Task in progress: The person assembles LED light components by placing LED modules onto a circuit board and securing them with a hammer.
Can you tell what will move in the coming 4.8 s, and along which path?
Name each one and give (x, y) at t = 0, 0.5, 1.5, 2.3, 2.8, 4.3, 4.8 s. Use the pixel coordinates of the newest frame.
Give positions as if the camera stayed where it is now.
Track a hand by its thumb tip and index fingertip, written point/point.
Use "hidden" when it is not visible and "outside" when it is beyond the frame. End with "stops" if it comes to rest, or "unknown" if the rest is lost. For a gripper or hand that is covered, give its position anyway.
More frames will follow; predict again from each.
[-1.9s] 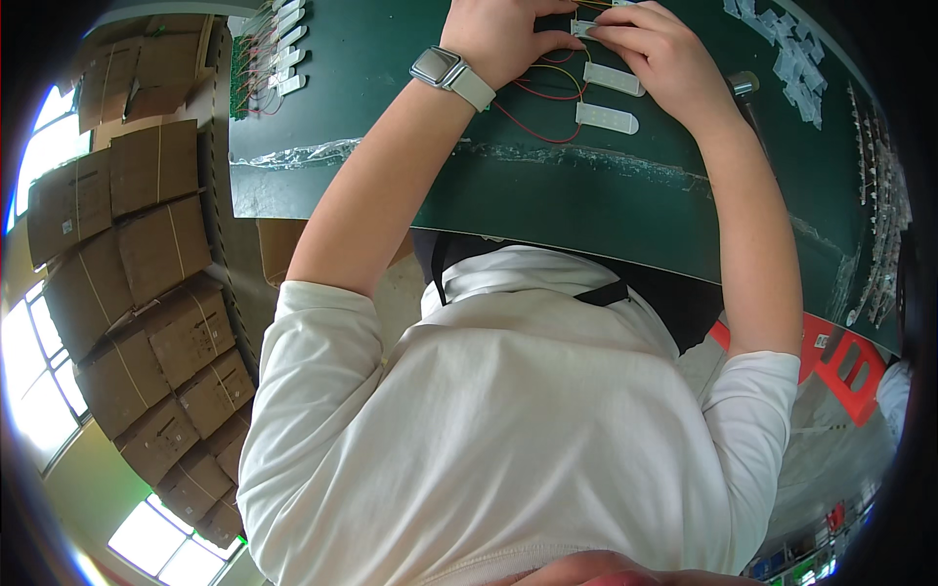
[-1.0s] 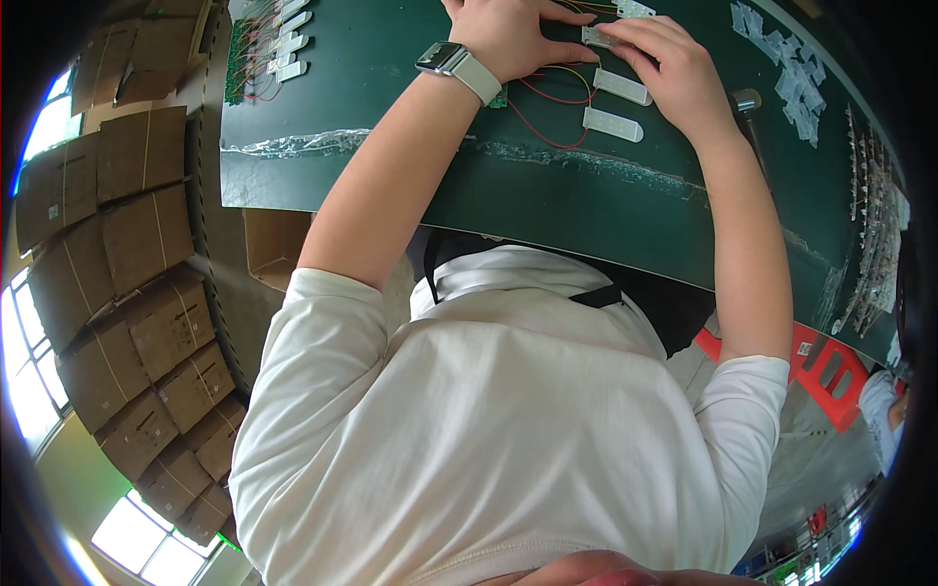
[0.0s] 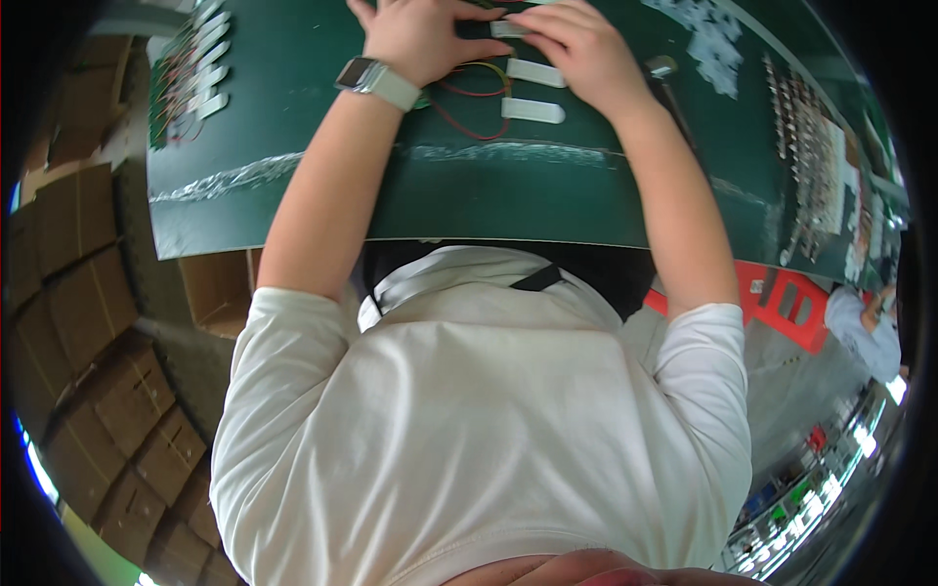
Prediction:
small hammer with dark handle: (680, 114) (680, 114) (680, 114) (680, 114) (680, 114) (680, 114) (619, 80)
small translucent plastic cover: hidden hidden outside (605, 52) (624, 23) hidden hidden
right hand: (533, 36)/(522, 19) (608, 13)/outside (666, 14)/outside (616, 66)/(605, 50) (623, 36)/(622, 17) (664, 121)/(703, 106) (651, 113)/(637, 112)

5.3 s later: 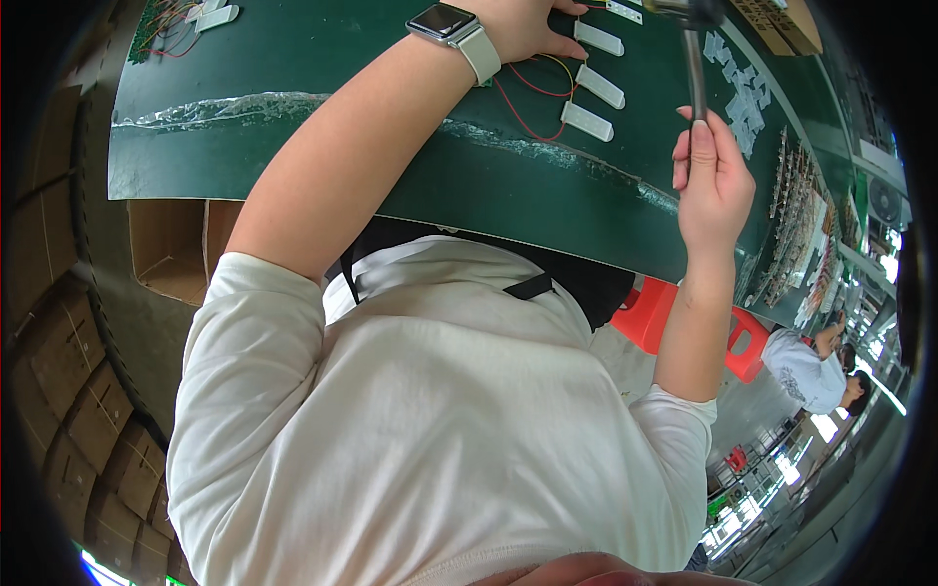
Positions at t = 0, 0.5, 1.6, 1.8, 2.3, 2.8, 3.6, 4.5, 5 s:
small hammer with dark handle: (696, 85) (669, 99) (709, 175) (702, 190) stops
green circuit board with wired LED modules: (474, 82) (474, 82) (474, 82) (464, 33) (392, 48) (436, 45) stops
white plastic LED housing: (599, 38) (601, 42) (572, 52) stops
white plastic LED housing: hidden hidden hidden hidden hidden outside (576, 24) (581, 26) (574, 22)
left hand: (574, 52)/(572, 7) (571, 52)/(570, 7) (564, 38)/(564, 4) (536, 49)/(539, 12) (459, 60)/(478, 8) (503, 6)/(492, 3) outside (549, 2)/outside (534, 14)/outside
right hand: (683, 120)/(670, 109) (674, 129)/(658, 121) (711, 202)/(722, 198) (725, 170)/(736, 164) outside outside (597, 37)/(598, 11) (593, 44)/(583, 20) (585, 38)/(577, 24)

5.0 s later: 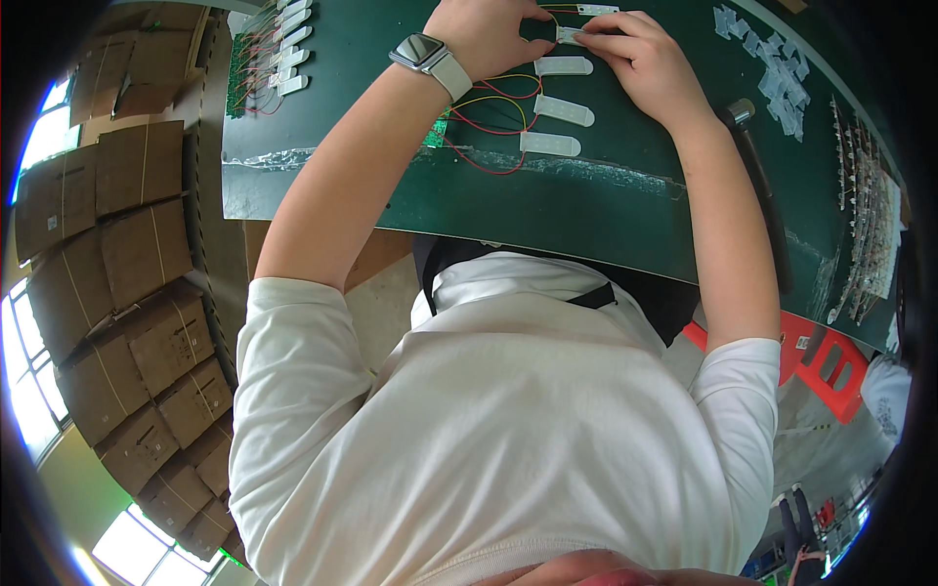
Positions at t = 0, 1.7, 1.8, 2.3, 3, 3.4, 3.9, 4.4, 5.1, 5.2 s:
small translucent plastic cover: hidden hidden hidden hidden hidden (750, 39) (735, 25) (675, 2) (637, 34) (613, 28)
left hand: (543, 40)/(539, 19) (540, 37)/(534, 12) (547, 39)/(541, 13) (551, 53)/(540, 18) (555, 61)/(553, 20) (561, 61)/(557, 18) (558, 50)/(557, 9) stops
right hand: (595, 50)/(583, 38) (587, 42)/(573, 33) (589, 41)/(575, 32) (590, 42)/(577, 33) (750, 31)/(757, 19) (749, 35)/(762, 33) (740, 30)/(739, 29) outside/(676, 1) (640, 46)/(635, 20) (618, 40)/(612, 13)

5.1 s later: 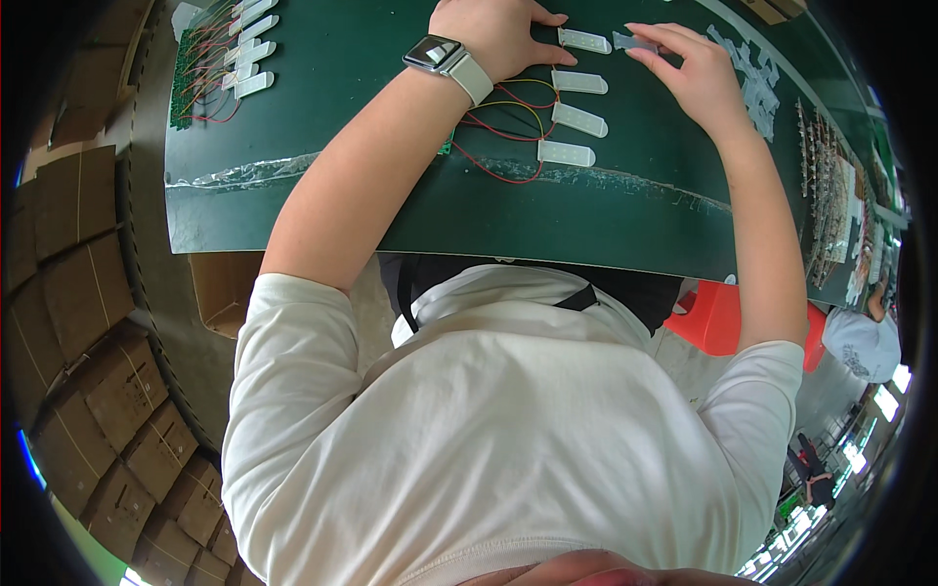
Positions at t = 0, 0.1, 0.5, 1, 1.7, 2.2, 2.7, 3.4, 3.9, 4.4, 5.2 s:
small hammer with dark handle: (737, 180) (737, 180) (737, 180) (737, 180) (744, 173) (750, 167) (680, 60) (709, 87) (745, 167) (751, 189) (751, 189)
green circuit board with wired LED modules: (454, 103) (454, 103) (454, 103) (454, 103) (454, 103) (454, 103) (454, 103) (454, 103) (454, 103) (456, 123) (453, 123)
small translucent plastic cover: (633, 42) (613, 35) (585, 39) (583, 39) hidden hidden hidden hidden hidden hidden hidden
left hand: (562, 55)/(551, 16) (562, 55)/(552, 16) (566, 54)/(555, 14) (566, 55)/(554, 14) (561, 53)/(551, 13) (567, 58)/(556, 16) (565, 56)/(555, 14) (559, 51)/(550, 13) outside (451, 77)/(443, 23) outside
right hand: (636, 54)/(632, 28) (618, 47)/(613, 21) (588, 45)/(589, 29) (590, 44)/(594, 32) (650, 63)/(658, 33) (742, 194)/(751, 183) (680, 94)/(670, 79) (711, 115)/(710, 98) (754, 192)/(768, 171) (716, 131)/(720, 105) (718, 109)/(717, 82)

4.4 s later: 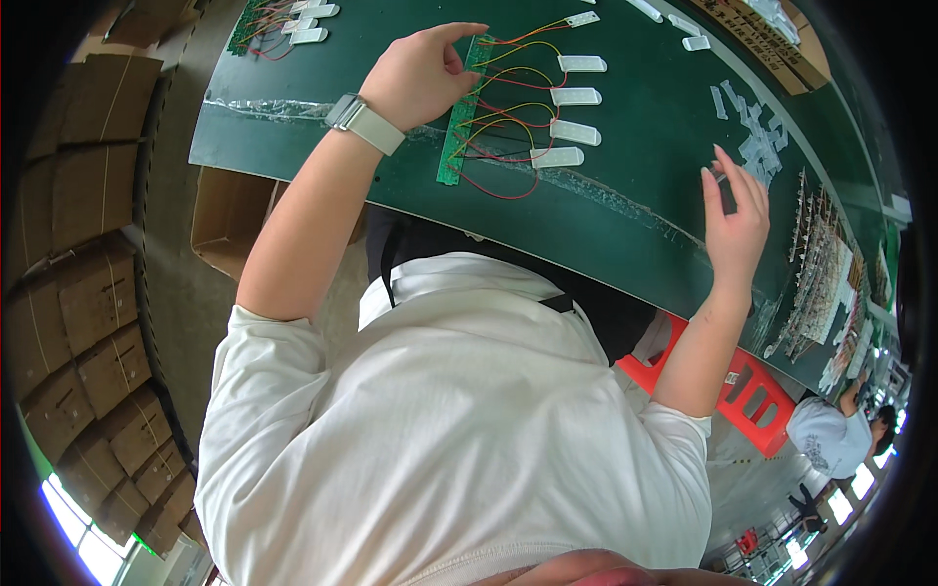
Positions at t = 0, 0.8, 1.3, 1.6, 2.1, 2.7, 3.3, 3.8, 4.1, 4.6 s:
white plastic LED housing: (696, 42) (696, 42) (710, 52) (708, 68) (617, 61) (605, 54) stops
left hand: (474, 75)/(480, 29) (512, 12)/(510, 12) (532, 16)/(529, 18) (528, 16)/(528, 16) (537, 24)/(538, 21) (538, 34)/(540, 29) (544, 26)/(540, 26) (547, 27)/(546, 28) (511, 34)/(510, 20) (513, 19)/(518, 18)
right hand: (707, 173)/(716, 149) (714, 154)/(717, 129) (691, 45)/(714, 43) (708, 72)/(712, 50) (610, 71)/(610, 34) (613, 69)/(615, 38) (617, 68)/(610, 54) stops

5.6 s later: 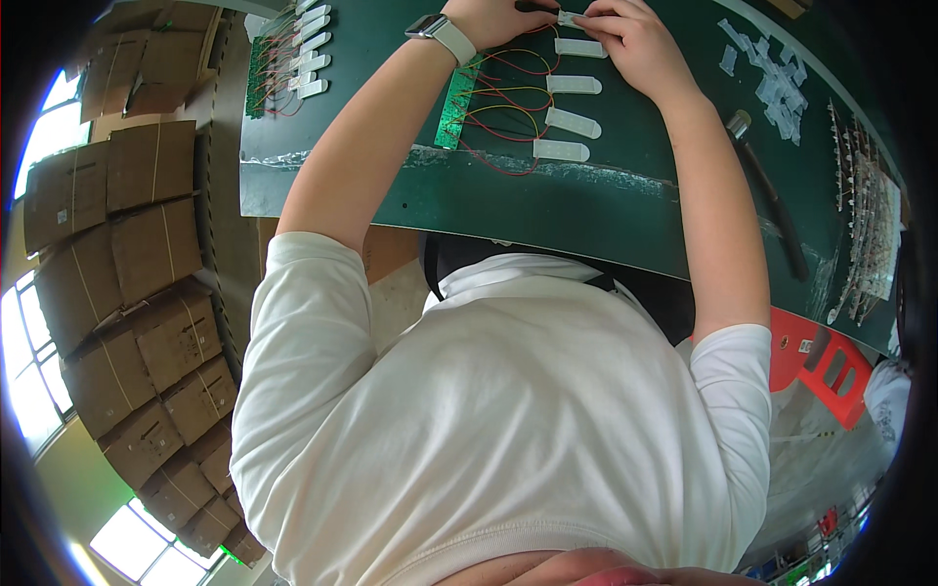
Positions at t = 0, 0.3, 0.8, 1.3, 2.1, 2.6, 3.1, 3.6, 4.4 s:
left hand: (549, 18)/(545, 8) (552, 25)/(547, 5) (559, 31)/(553, 3) (556, 39)/(550, 6) (565, 46)/(559, 4) (559, 43)/(552, 4) (571, 41)/(564, 3) stops
right hand: (594, 31)/(582, 21) (591, 29)/(579, 20) (593, 29)/(581, 20) (592, 29)/(581, 20) (602, 25)/(592, 12) (735, 56)/(754, 61) (744, 75)/(748, 53) (762, 84)/(759, 72) (739, 61)/(730, 44)

